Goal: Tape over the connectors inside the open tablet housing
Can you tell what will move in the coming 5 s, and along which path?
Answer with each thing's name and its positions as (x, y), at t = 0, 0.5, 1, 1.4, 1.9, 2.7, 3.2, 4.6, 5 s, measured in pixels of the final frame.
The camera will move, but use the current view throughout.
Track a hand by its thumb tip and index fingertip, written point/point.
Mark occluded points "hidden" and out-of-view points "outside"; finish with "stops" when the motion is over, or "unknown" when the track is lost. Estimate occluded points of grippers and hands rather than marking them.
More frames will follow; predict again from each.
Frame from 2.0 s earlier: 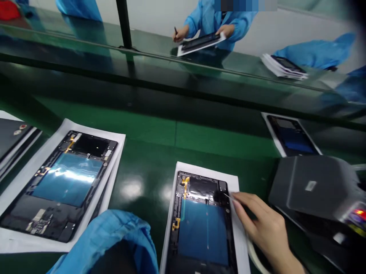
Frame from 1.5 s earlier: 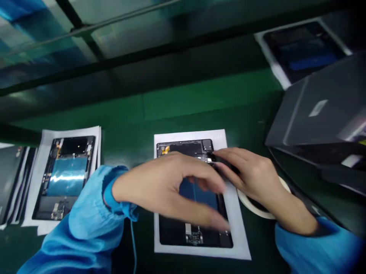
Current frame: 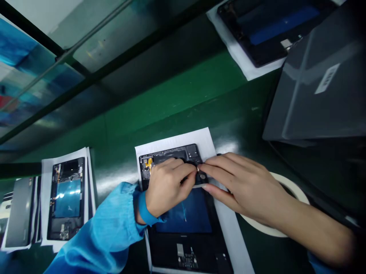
tweezers: hidden hidden hidden hidden hidden (210, 172) (210, 172) (160, 180) (158, 171)
small piece of tape: hidden (192, 189) (190, 190) (189, 193) (188, 190) (191, 167) (190, 167) (138, 180) (139, 169)
left hand: (193, 169)/(195, 176) (197, 172)/(194, 181) (188, 167)/(190, 173) (189, 168)/(192, 172) (189, 168)/(191, 173) (191, 169)/(191, 173) (191, 169)/(191, 173) (159, 211)/(155, 196) (158, 212)/(156, 197)
right hand: (204, 183)/(201, 170) (201, 183)/(197, 166) (198, 186)/(197, 169) (198, 190)/(197, 169) (199, 188)/(198, 170) (201, 168)/(200, 164) (203, 169)/(200, 164) (156, 175)/(152, 167) (152, 167)/(151, 161)

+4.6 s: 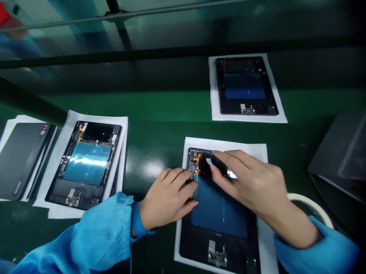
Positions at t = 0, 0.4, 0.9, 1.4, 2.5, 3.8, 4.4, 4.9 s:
tweezers: (224, 169) (214, 161) (214, 160) (214, 160) (209, 164) outside (284, 190) outside
small piece of tape: (209, 161) (199, 153) (199, 152) (199, 152) (197, 155) (206, 150) stops
left hand: (198, 200)/(197, 185) (199, 200)/(197, 186) (199, 201)/(197, 186) (199, 201)/(198, 186) (199, 203)/(197, 187) (196, 183)/(202, 175) (194, 188)/(200, 180) (193, 184)/(199, 177)
right hand: (216, 163)/(217, 154) (204, 156)/(206, 149) (203, 155)/(205, 149) (204, 155)/(206, 150) (201, 158)/(201, 154) outside (267, 175)/(263, 175) outside

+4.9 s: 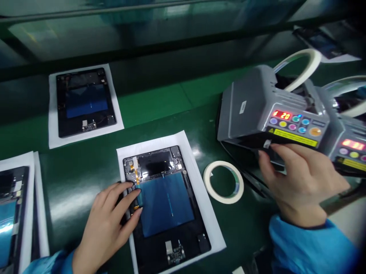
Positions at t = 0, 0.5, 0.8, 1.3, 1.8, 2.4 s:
tweezers: (276, 158) (249, 182) (189, 168) stops
small piece of tape: (267, 144) (229, 169) (177, 162) stops
right hand: (263, 158)/(274, 141) (234, 173)/(232, 170) (184, 162)/(183, 163) (185, 165)/(184, 165) (184, 164)/(184, 166) (182, 166)/(184, 169)

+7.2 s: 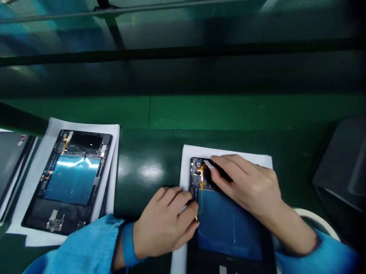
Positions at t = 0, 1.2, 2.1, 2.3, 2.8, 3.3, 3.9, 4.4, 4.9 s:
tweezers: (222, 171) hidden outside outside (278, 206) (276, 205) (277, 206) (278, 208) (273, 210)
small piece of tape: hidden hidden outside outside (259, 201) (264, 199) (266, 201) (265, 205) (263, 207)
left hand: (198, 218)/(196, 205) (197, 218)/(197, 206) (193, 208)/(197, 197) (193, 210)/(197, 199) (198, 213)/(201, 202) (251, 220)/(250, 197) (249, 214)/(249, 185) (251, 203)/(244, 177) (254, 207)/(253, 183)
right hand: (213, 164)/(212, 159) (212, 173)/(204, 163) outside outside (264, 198)/(260, 185) (265, 199)/(254, 181) (265, 202)/(259, 183) (266, 201)/(259, 179) (264, 201)/(259, 179)

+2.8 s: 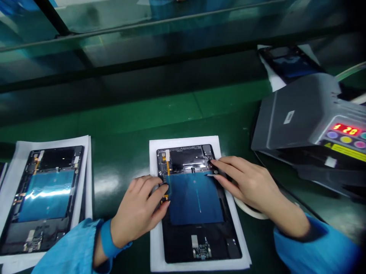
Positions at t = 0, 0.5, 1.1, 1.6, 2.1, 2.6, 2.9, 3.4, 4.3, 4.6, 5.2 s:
tweezers: (225, 176) (225, 176) (225, 176) (225, 177) (223, 180) (222, 178) (220, 180) (219, 181) (229, 172) (225, 166) (223, 164)
small piece of tape: (210, 175) (214, 173) (214, 174) (213, 177) (213, 179) (212, 177) (209, 181) (208, 181) (212, 167) (211, 159) (210, 158)
left hand: (165, 198)/(168, 189) (212, 194)/(207, 174) (210, 189)/(206, 165) (208, 179)/(200, 160) (210, 182)/(208, 163) (211, 183)/(206, 162) (212, 185)/(205, 165) stops
right hand: (215, 173)/(212, 163) (216, 173)/(209, 161) (216, 175)/(211, 161) (216, 174)/(210, 159) (215, 175)/(211, 159) (215, 175)/(211, 161) (214, 179)/(210, 163) (212, 179)/(211, 165) (219, 170)/(214, 158) (217, 162)/(215, 155) (216, 161)/(214, 156)

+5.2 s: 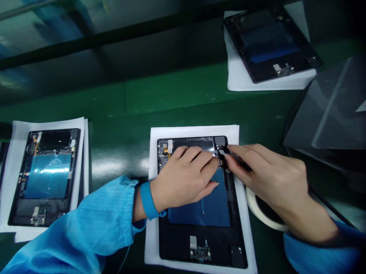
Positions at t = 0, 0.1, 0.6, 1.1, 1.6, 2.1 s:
left hand: (217, 182)/(214, 161) (216, 182)/(214, 162) (217, 183)/(214, 163) (217, 183)/(214, 162) (216, 180)/(217, 158) (158, 165)/(155, 166)
right hand: (228, 156)/(227, 150) (226, 157)/(229, 152) (225, 157)/(226, 154) (224, 163)/(222, 157) (222, 171)/(219, 151) (227, 179)/(225, 159)

